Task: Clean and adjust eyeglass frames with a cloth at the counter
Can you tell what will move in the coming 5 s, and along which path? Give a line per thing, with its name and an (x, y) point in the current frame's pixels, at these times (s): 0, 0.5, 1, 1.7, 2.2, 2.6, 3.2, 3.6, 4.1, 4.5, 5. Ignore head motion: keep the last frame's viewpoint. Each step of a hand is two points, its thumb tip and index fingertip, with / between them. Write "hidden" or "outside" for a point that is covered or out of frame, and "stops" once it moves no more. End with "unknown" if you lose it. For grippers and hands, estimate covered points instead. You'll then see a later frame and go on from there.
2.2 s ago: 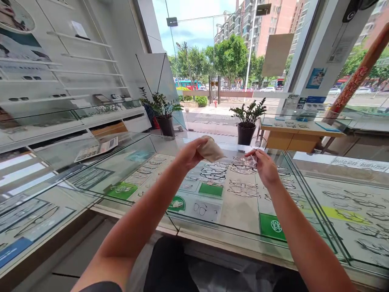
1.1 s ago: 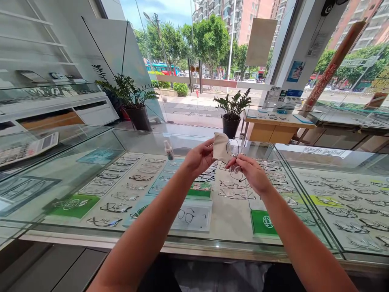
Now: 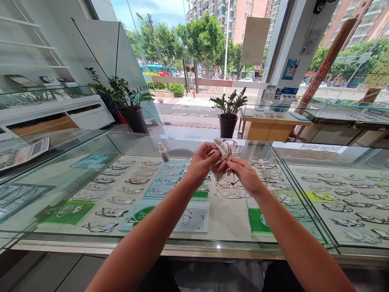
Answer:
beige cleaning cloth: (221, 156) (220, 154) (217, 164) (221, 158) (220, 162) (220, 160) (221, 162) (219, 163) (218, 168) (218, 164) (218, 167)
left hand: (223, 153)/(215, 151) (223, 152)/(214, 145) (221, 151)/(219, 146) (224, 153)/(225, 158) (228, 159)/(227, 158) (228, 157)/(225, 162) (221, 150)/(223, 163) (226, 161)/(228, 159) (223, 150)/(223, 162) (225, 160)/(227, 157) (222, 150)/(222, 160)
right hand: (227, 161)/(219, 170) (226, 162)/(219, 170) (226, 162)/(220, 171) (226, 164)/(222, 174) (230, 165)/(228, 176) (227, 166)/(225, 176) (227, 164)/(224, 175) (231, 162)/(227, 171) (226, 165)/(223, 175) (230, 162)/(228, 171) (227, 164)/(225, 174)

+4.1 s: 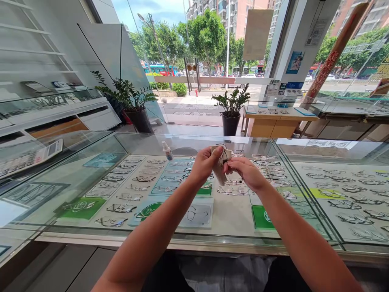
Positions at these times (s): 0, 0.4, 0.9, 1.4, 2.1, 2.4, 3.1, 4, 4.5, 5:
beige cleaning cloth: (220, 165) (220, 161) (220, 165) (223, 161) (222, 165) (226, 168) stops
thin round-rimmed eyeglasses: (228, 162) (229, 160) (227, 162) (229, 160) (232, 154) (236, 150) stops
left hand: (224, 148)/(225, 159) (227, 157)/(228, 154) (224, 147)/(224, 158) (229, 157)/(228, 152) (219, 143)/(224, 150) (226, 148)/(232, 153) (230, 154)/(237, 161) (234, 160)/(238, 163) (237, 166)/(240, 161) (234, 157)/(235, 163)
right hand: (228, 162)/(226, 172) (232, 159)/(230, 168) (229, 161)/(227, 171) (232, 159)/(229, 169) (236, 154)/(231, 163) (243, 147)/(237, 152) (240, 148)/(234, 152) (238, 149)/(233, 153) (239, 148)/(233, 152) (237, 152)/(236, 151)

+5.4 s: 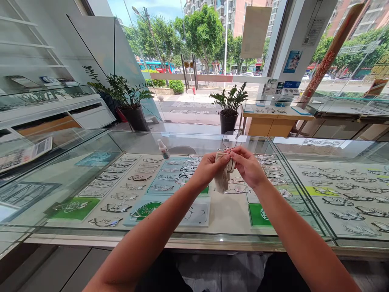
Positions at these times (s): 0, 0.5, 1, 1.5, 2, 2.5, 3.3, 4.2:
beige cleaning cloth: (223, 172) (223, 171) (223, 166) (221, 174) (224, 172) (224, 171) (218, 172) (166, 138)
left hand: (231, 156)/(232, 162) (236, 166)/(235, 158) (234, 159)/(232, 150) (230, 152)/(233, 158) (232, 158)/(237, 160) (236, 164)/(237, 159) (226, 149)/(232, 152) (172, 129)/(173, 132)
right hand: (231, 153)/(231, 154) (233, 150)/(231, 150) (231, 150)/(225, 150) (231, 151)/(225, 154) (234, 148)/(229, 152) (235, 147)/(230, 151) (229, 152)/(224, 152) (241, 146)/(237, 148)

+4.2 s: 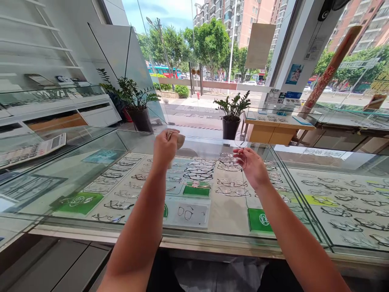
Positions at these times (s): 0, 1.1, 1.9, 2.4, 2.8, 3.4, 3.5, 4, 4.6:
beige cleaning cloth: (177, 140) (161, 172) stops
thin round-rimmed eyeglasses: (240, 151) (232, 160) (250, 110) (245, 109) stops
left hand: (180, 132)/(181, 135) (232, 169)/(229, 147) (243, 116)/(223, 98) (238, 119)/(222, 104) (237, 116)/(223, 99) (236, 113)/(220, 100) (236, 113)/(220, 100) (234, 114)/(220, 102) (231, 114)/(220, 103)
right hand: (243, 151)/(240, 153) (240, 164)/(239, 170) (260, 127)/(274, 110) (256, 120)/(268, 109) (256, 117)/(271, 108) (254, 119)/(262, 112) (254, 120)/(262, 113) (263, 117)/(269, 108) (264, 117)/(269, 105)

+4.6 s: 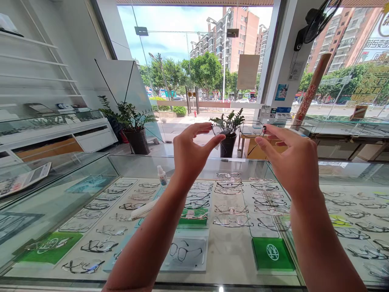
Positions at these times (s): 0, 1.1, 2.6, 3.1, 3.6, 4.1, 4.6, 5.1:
left hand: (225, 136)/(213, 126) (231, 139)/(214, 132) (235, 142)/(216, 135) (227, 139)/(213, 131) (229, 139)/(212, 130) (231, 138)/(214, 128) (225, 137)/(209, 123) (225, 137)/(208, 123)
right hand: (258, 138)/(262, 126) (259, 140)/(264, 128) (256, 143)/(258, 137) (258, 139)/(261, 128) (258, 139)/(259, 128) (256, 140)/(259, 130) (251, 137)/(258, 122) (249, 138)/(255, 125)

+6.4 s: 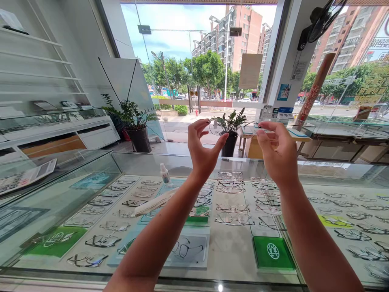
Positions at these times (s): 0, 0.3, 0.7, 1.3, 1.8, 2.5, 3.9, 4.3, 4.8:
thin round-rimmed eyeglasses: (234, 127) (235, 126) (235, 127) (236, 130) (238, 131) (242, 140) (239, 138) (240, 146) (237, 149)
left hand: (226, 135)/(208, 123) (226, 135)/(206, 121) (227, 137)/(208, 122) (230, 138)/(213, 124) (233, 141)/(218, 123) (241, 149)/(232, 127) (232, 143)/(226, 129) (245, 145)/(240, 149) (233, 153)/(232, 157)
right hand: (258, 132)/(259, 126) (264, 128)/(260, 127) (263, 128)/(259, 130) (266, 128)/(260, 128) (258, 134)/(255, 130) (251, 141)/(248, 144) (247, 138)/(245, 140) (239, 143)/(237, 143) (257, 136)/(255, 139)

